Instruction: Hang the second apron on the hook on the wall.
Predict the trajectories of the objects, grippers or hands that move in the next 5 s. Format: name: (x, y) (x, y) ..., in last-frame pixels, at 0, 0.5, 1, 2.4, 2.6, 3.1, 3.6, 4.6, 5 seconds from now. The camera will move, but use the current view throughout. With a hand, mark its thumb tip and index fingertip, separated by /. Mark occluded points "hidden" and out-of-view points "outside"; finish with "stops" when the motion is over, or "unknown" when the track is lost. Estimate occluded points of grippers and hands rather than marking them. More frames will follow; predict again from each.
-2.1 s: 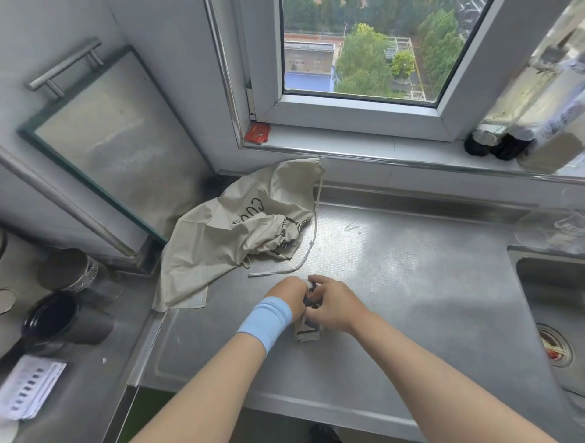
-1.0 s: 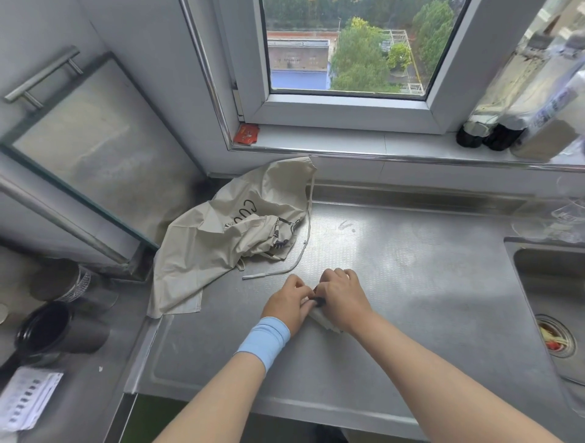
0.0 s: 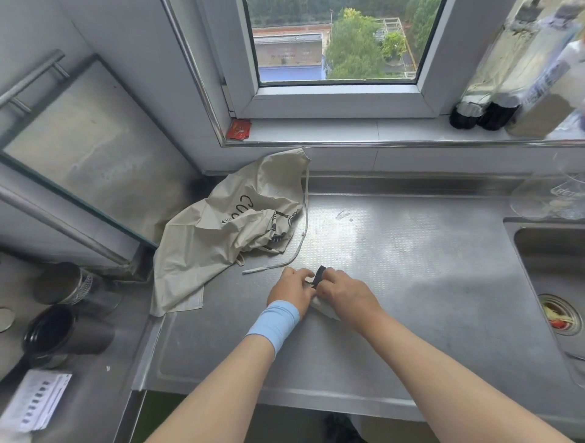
rolled apron with black strap: (319, 301) (326, 299) (324, 300) (326, 301) (329, 291) (301, 179) (220, 92) outside hidden
left hand: (313, 287)/(313, 281) (312, 289)/(311, 285) (316, 291)/(316, 290) (325, 308)/(328, 289) (322, 298)/(331, 280) (295, 165)/(292, 175) (208, 68)/(210, 75) unknown
right hand: (324, 302)/(327, 297) (346, 298)/(339, 294) (330, 299)/(335, 295) (323, 291)/(333, 296) (316, 267)/(327, 272) (284, 144)/(286, 151) (219, 77)/(218, 76) unknown

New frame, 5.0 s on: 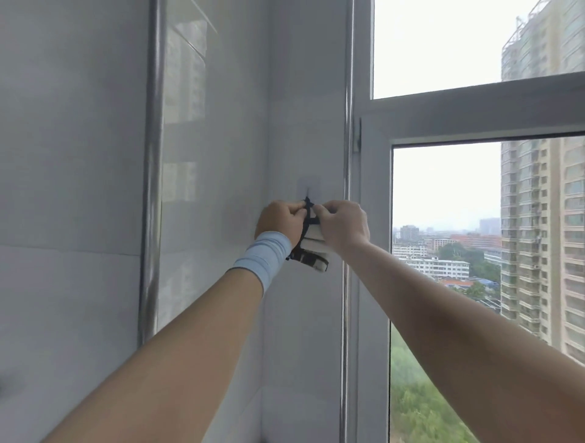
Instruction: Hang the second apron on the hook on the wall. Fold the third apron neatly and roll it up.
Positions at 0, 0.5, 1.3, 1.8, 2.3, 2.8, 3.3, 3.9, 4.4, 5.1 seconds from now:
rolled apron with black strap: (312, 236) (307, 224) (305, 243) (304, 242) (307, 243) hidden hidden hidden hidden hidden
left hand: (303, 206)/(305, 202) (300, 204)/(304, 203) (290, 228)/(293, 235) (291, 223)/(287, 232) (323, 293)/(323, 287) outside outside outside outside outside
right hand: (318, 203)/(315, 217) (319, 202)/(321, 210) (317, 228)/(313, 239) (316, 229)/(318, 242) (347, 290)/(338, 291) outside outside outside outside outside

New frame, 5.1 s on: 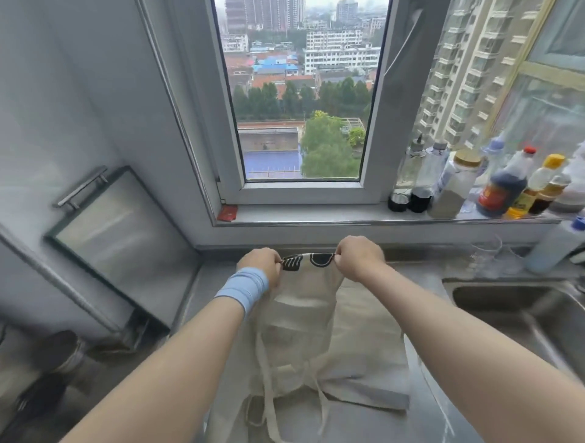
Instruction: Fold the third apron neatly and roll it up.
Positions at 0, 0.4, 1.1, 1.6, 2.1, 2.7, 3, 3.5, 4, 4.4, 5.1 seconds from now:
beige printed apron with light straps: (315, 338) (316, 319) (300, 321) (290, 329) (288, 329) (283, 342) (280, 359) outside (315, 382) (315, 370) (297, 346)
left hand: (278, 263)/(282, 266) (275, 286)/(271, 266) (236, 370)/(232, 354) (201, 367)/(213, 349) (193, 363)/(206, 351) (190, 335)/(207, 330) (189, 346)/(203, 344) outside (278, 346)/(285, 336) (288, 340)/(288, 312) (257, 253)/(254, 258)
right hand: (339, 255)/(337, 259) (313, 281)/(306, 264) (252, 367)/(258, 367) (230, 382)/(231, 357) (225, 367)/(225, 360) (267, 357)/(257, 350) (331, 362)/(319, 340) outside (334, 338)/(323, 336) (307, 337)/(309, 307) (318, 258)/(320, 262)

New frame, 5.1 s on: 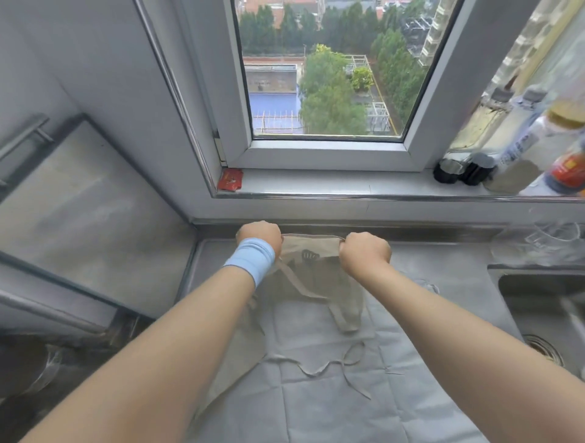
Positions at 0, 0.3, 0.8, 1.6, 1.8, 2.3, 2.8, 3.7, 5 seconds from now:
beige printed apron with light straps: (324, 356) (317, 340) (320, 342) (307, 335) (309, 339) (322, 360) (320, 379) (344, 406) (358, 368)
left hand: (272, 238)/(267, 243) (270, 216)/(262, 192) (245, 297)/(251, 277) (229, 273)/(226, 274) (241, 265)/(224, 248) (214, 353)/(194, 320) (177, 433)/(152, 411) (273, 410)/(267, 367) (275, 309)/(284, 302)
right hand: (350, 247)/(351, 251) (317, 228)/(332, 191) (279, 293)/(269, 270) (267, 293)/(271, 275) (268, 281)/(273, 262) (313, 329)/(305, 325) (255, 441)/(250, 384) (275, 376)/(273, 384) (337, 302)/(321, 302)

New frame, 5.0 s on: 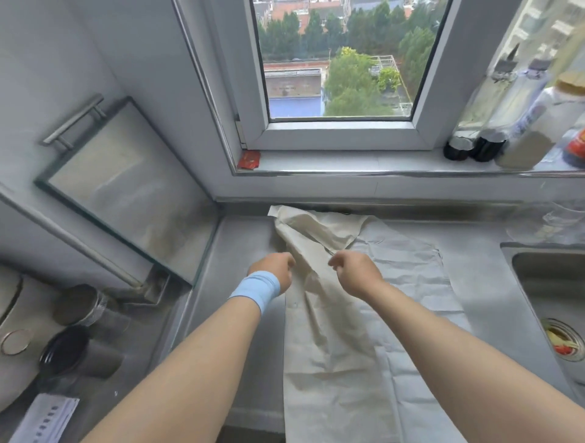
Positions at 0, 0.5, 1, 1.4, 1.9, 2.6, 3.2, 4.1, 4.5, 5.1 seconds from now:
beige printed apron with light straps: (361, 324) (342, 291) (355, 298) (367, 318) (377, 322) (383, 341) (330, 327) (329, 312) (325, 308) (323, 306)
left hand: (285, 268)/(294, 264) (271, 214)/(281, 218) (315, 262)/(316, 237) (323, 285)/(331, 257) (403, 327)/(406, 307) (427, 308)/(417, 323) (301, 345)/(297, 338) (346, 268)/(349, 236) (303, 244)/(303, 244) (255, 232)/(259, 235)
right hand: (342, 264)/(328, 265) (303, 237)/(302, 238) (352, 235)/(347, 223) (337, 286)/(342, 264) (457, 339)/(461, 322) (427, 350)/(428, 344) (348, 345)/(336, 332) (359, 256)/(358, 259) (306, 232)/(307, 228) (311, 260)/(307, 257)

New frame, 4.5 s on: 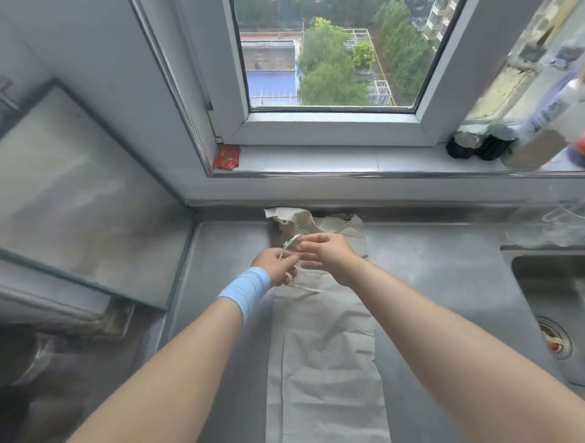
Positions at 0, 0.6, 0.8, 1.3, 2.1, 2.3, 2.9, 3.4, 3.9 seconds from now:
beige printed apron with light straps: (324, 338) (322, 334) (324, 338) (326, 340) (333, 353) (332, 354) (340, 364) (325, 339) (317, 308)
left hand: (296, 261)/(296, 261) (239, 250)/(244, 255) (287, 266)/(288, 267) (265, 275)/(281, 267) (353, 327)/(367, 313) (357, 340)/(366, 320) (331, 364)/(338, 337) (294, 260)/(293, 243) (265, 191)/(269, 198)
right hand: (300, 249)/(300, 244) (304, 276)/(300, 272) (323, 278)/(323, 276) (322, 278)/(317, 270) (376, 378)/(386, 392) (372, 380)/(392, 399) (375, 341)/(356, 310) (310, 246)/(309, 238) (309, 206)/(312, 195)

